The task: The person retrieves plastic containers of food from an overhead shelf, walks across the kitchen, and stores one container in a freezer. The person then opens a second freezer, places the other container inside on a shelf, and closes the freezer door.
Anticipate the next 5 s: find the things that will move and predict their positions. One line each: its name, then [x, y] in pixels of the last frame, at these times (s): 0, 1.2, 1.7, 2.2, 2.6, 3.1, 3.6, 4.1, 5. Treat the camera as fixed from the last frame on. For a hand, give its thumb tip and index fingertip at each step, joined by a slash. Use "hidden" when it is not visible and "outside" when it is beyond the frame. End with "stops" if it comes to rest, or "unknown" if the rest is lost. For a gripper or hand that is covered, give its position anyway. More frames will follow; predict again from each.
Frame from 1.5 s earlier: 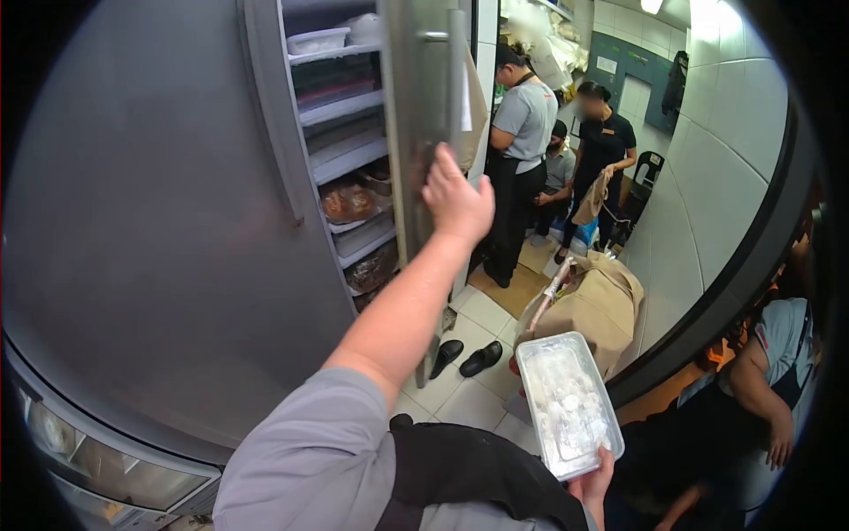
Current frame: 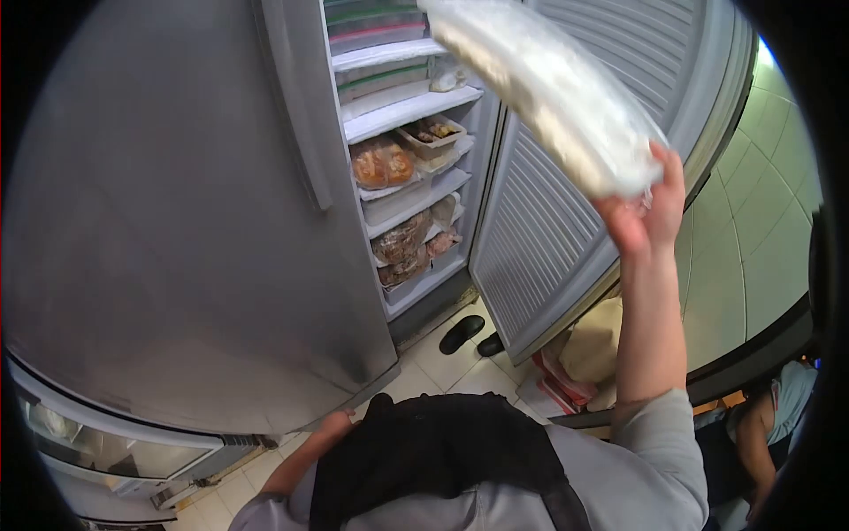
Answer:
small frosted plastic food container: [550, 90] outside hidden hidden hidden hidden hidden hidden hidden
steel freezer door with ribbed lining: [597, 173] [597, 173] [597, 173] [597, 173] [584, 166] [589, 201] [590, 180] [581, 172] [574, 177]
left hand: [363, 423]/[353, 412] [354, 461]/[348, 464] [348, 455]/[342, 457] [331, 441]/[326, 443] [325, 436]/[320, 439] [322, 448]/[318, 451] [322, 444]/[318, 447] [326, 448]/[323, 452] [365, 479]/[357, 481]
right hand: [654, 145]/[615, 121] outside outside [454, 336]/[454, 337] [508, 340]/[510, 354] [529, 337]/[542, 329] [543, 324]/[547, 323] [537, 328]/[541, 326] [535, 331]/[537, 327]

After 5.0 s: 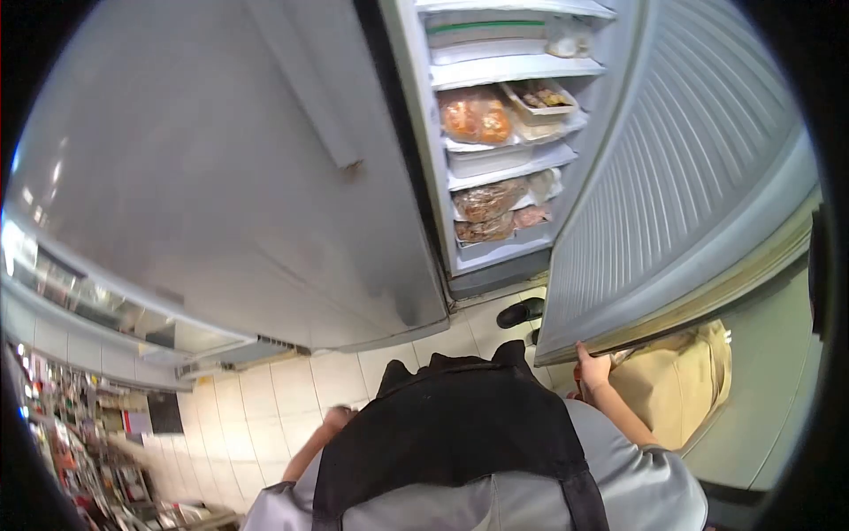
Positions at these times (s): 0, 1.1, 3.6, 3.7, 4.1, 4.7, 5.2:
steel freezer door with ribbed lining: [677, 199] [542, 124] stops
gray freezer door with smooth white lining: [239, 173] [264, 179] hidden hidden [239, 414] [177, 396] [115, 335]
left hand: [361, 414]/[354, 413] [305, 99]/[279, 91] unknown
right hand: [580, 347]/[584, 344] [543, 393]/[542, 388] unknown

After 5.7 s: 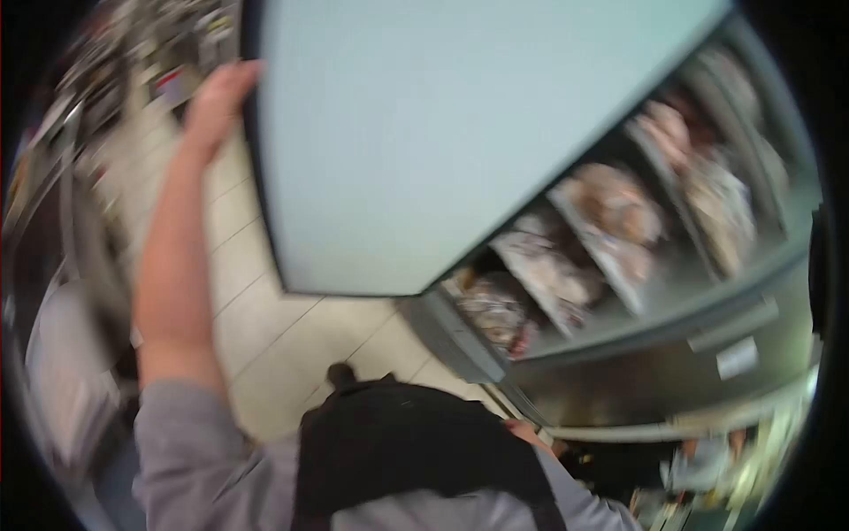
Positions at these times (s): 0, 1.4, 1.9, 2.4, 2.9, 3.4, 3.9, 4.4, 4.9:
large clear container of dumplings: [73, 378] [73, 378] [77, 374] [65, 364] [65, 365] [65, 359] [87, 353] [90, 362] [160, 327]
gray freezer door with smooth white lining: [438, 119] [489, 88] stops
left hand: [249, 75]/[256, 65] [82, 435]/[75, 452] [69, 450]/[75, 456] [69, 453]/[75, 453] [69, 451]/[73, 450] [82, 443]/[92, 449] [80, 405]/[85, 413] [62, 395]/[74, 378] [95, 389]/[104, 378]
right hand: [499, 426]/[496, 428] [439, 337]/[442, 341] [204, 323]/[215, 330] [96, 373]/[117, 378] [89, 365]/[115, 374] [100, 350]/[128, 361] [128, 325]/[147, 333] [127, 323]/[133, 339] [196, 322]/[189, 321]

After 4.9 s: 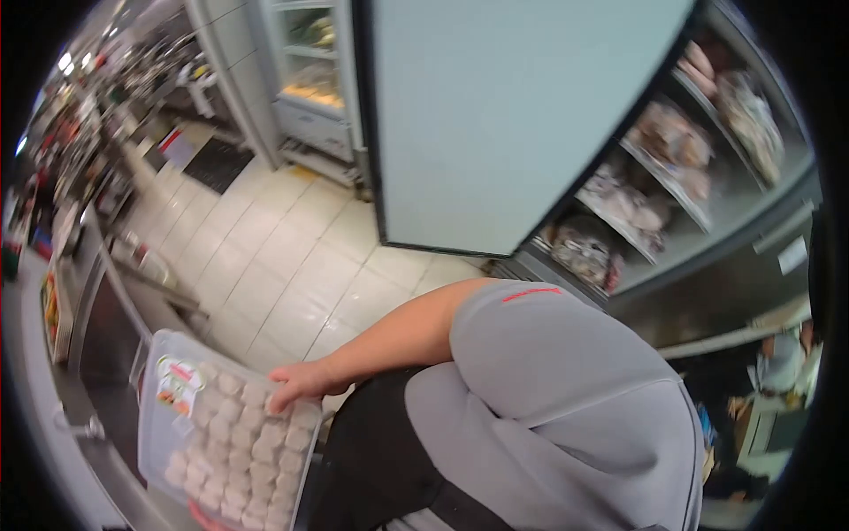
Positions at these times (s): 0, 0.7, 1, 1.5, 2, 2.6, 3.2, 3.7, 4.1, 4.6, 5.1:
large clear container of dumplings: [232, 435] [440, 359] [636, 312] [676, 275] [691, 228] [689, 211] [676, 203] [676, 203] hidden hidden hidden
left hand: [195, 495]/[200, 476] [233, 467]/[305, 376] [661, 275]/[632, 268] [663, 207]/[656, 227] [668, 148]/[672, 171] [667, 144]/[669, 165] [651, 132]/[645, 136] [662, 126]/[650, 130] [662, 139]/[648, 146] [642, 140]/[636, 143] [654, 150]/[643, 141]
right hand: [271, 411]/[264, 403] [639, 406]/[591, 381] [708, 379]/[684, 363] [718, 343]/[697, 325] [737, 278]/[718, 265] [743, 241]/[729, 228] [726, 216]/[717, 211] [721, 208]/[714, 201] [728, 200]/[722, 196] [727, 190]/[724, 189] [722, 222]/[713, 219]

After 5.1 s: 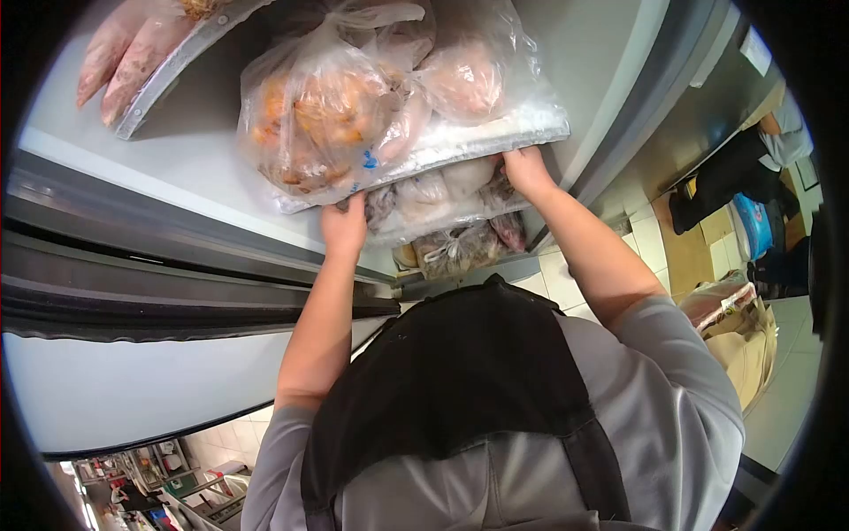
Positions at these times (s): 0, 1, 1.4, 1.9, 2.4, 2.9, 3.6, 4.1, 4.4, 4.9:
gray freezer door with smooth white lining: [146, 392] [146, 392] [146, 392] [146, 392] [146, 392] [146, 392] [146, 392] [126, 376] [128, 388] [159, 510]
left hand: [353, 189]/[345, 183] [363, 189]/[346, 187] [365, 196]/[345, 191] [373, 318]/[376, 313] [364, 433]/[360, 434] [336, 402]/[337, 403] [294, 443]/[300, 445] [171, 430]/[183, 412] [168, 425]/[171, 407] [224, 493]/[218, 467]
right hand: [497, 136]/[493, 135] [468, 145]/[471, 133] [471, 145]/[478, 129] [476, 154]/[484, 135] [497, 298]/[502, 295] [544, 332]/[545, 328] [570, 424]/[571, 430] [533, 444]/[535, 441] [509, 460]/[515, 456] [523, 444]/[527, 440]

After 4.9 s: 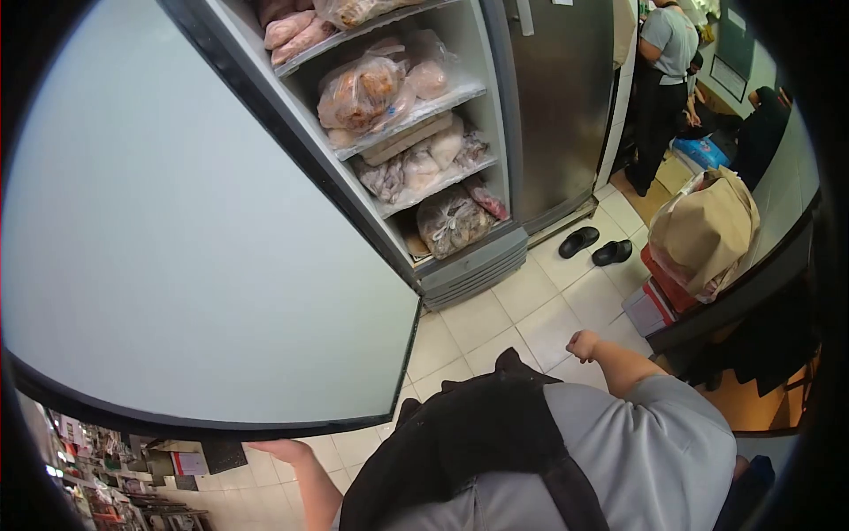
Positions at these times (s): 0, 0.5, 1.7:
gray freezer door with smooth white lining: [199, 252] [270, 247] [450, 91]
left hand: [246, 443]/[245, 419] [399, 459]/[367, 442] [427, 446]/[413, 444]
right hand: [568, 350]/[571, 351] [570, 344]/[573, 345] [528, 239]/[526, 219]

